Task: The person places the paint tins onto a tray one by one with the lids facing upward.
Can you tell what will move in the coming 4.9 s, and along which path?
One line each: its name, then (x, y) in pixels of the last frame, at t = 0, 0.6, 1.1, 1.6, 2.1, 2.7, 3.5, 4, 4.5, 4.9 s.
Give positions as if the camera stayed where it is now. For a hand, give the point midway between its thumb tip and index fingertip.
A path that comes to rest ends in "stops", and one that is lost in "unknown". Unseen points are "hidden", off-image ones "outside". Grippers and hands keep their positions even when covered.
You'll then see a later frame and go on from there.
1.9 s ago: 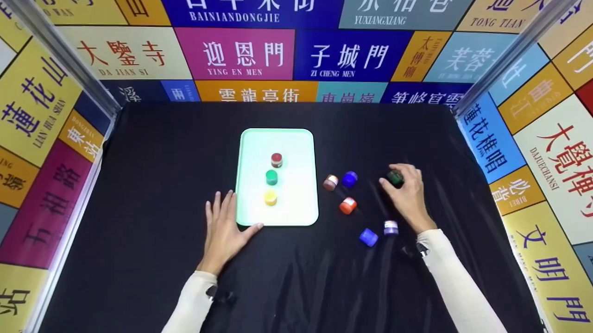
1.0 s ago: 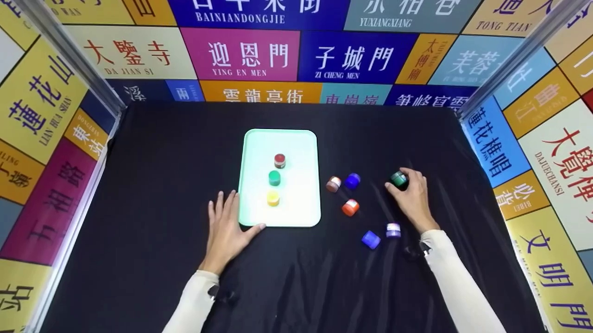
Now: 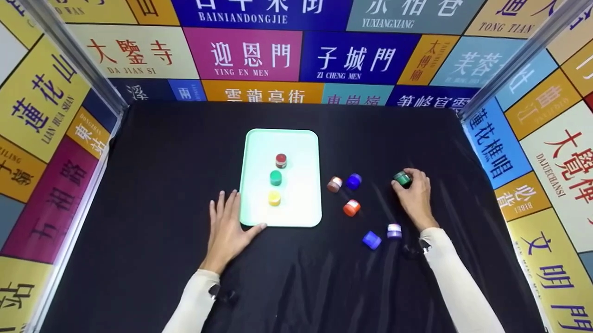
dark green paint tin: (403, 179) (400, 179) (391, 175) (380, 173) (367, 168) (354, 161) (333, 161) (320, 161) (307, 161) (298, 159)
right hand: (404, 173) (402, 172) (394, 170) (383, 169) (369, 164) (357, 157) (337, 157) (323, 157) (311, 157) (302, 154)

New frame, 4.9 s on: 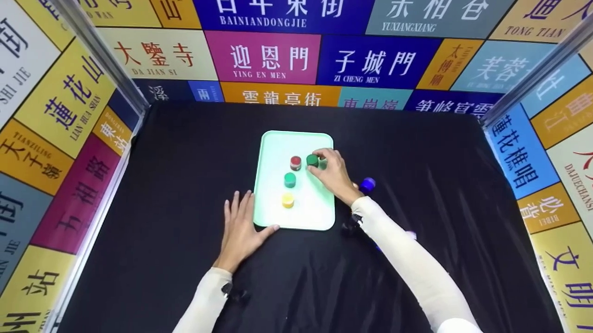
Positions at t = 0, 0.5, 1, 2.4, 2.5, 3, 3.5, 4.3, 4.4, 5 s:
right hand: (316, 157) (316, 154) (320, 157) (374, 175) (376, 177) (379, 181) (376, 178) (368, 183) stops

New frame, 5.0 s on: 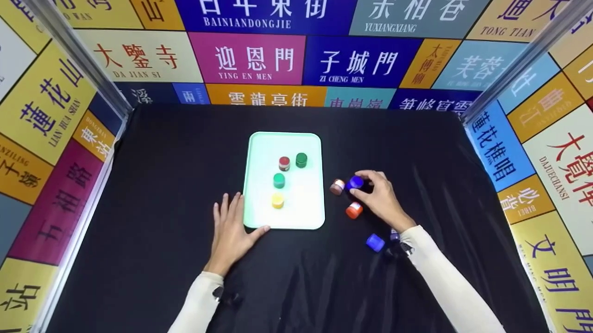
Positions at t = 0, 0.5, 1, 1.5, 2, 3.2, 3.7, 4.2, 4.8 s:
dark blue paint tin: (356, 184) (341, 189) (328, 180) (316, 173) stops
right hand: (358, 179) (344, 184) (331, 176) (320, 170) (319, 168) (342, 177) (343, 184) (346, 183) (334, 186)

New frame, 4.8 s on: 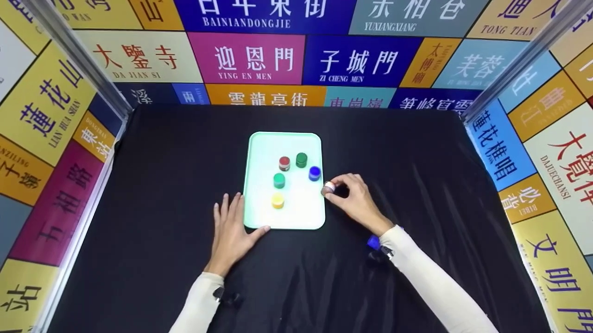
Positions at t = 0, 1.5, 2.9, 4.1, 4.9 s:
brown paint tin: (328, 189) (314, 189) stops
orange paint tin: hidden hidden (355, 209) (352, 209) (325, 207)
right hand: (334, 186) (332, 182) (353, 202) (355, 205) (329, 204)

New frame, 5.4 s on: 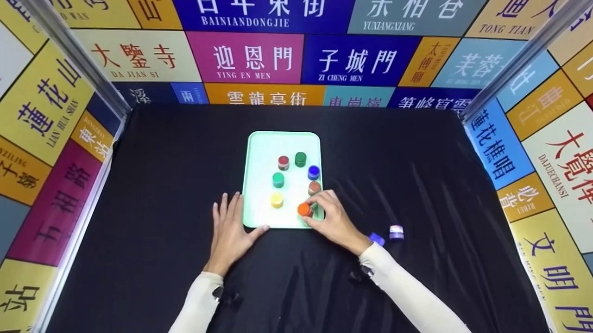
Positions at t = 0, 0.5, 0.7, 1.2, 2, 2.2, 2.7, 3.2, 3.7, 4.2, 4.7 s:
orange paint tin: (305, 210) (294, 212) stops
bright blue paint tin: (377, 240) (377, 240) (377, 240) (377, 240) (377, 240) (377, 240) (377, 240) (376, 241) (375, 241) (374, 235) (359, 226)
right hand: (310, 208) (299, 209) (295, 209) (295, 208) (331, 209) (344, 212) (371, 224) (381, 239) (383, 240) (381, 234) (365, 221)

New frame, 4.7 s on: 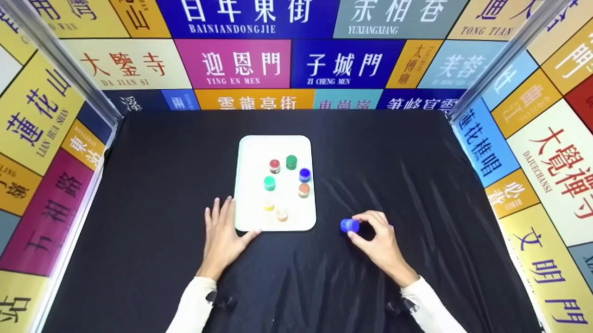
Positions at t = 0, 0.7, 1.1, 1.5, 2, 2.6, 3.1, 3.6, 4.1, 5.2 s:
bright blue paint tin: (349, 226) (325, 218) (314, 213) (306, 211) stops
right hand: (356, 221) (331, 214) (319, 209) (311, 207) (308, 205) (323, 205) (347, 204) (368, 212) (382, 219) (390, 225)

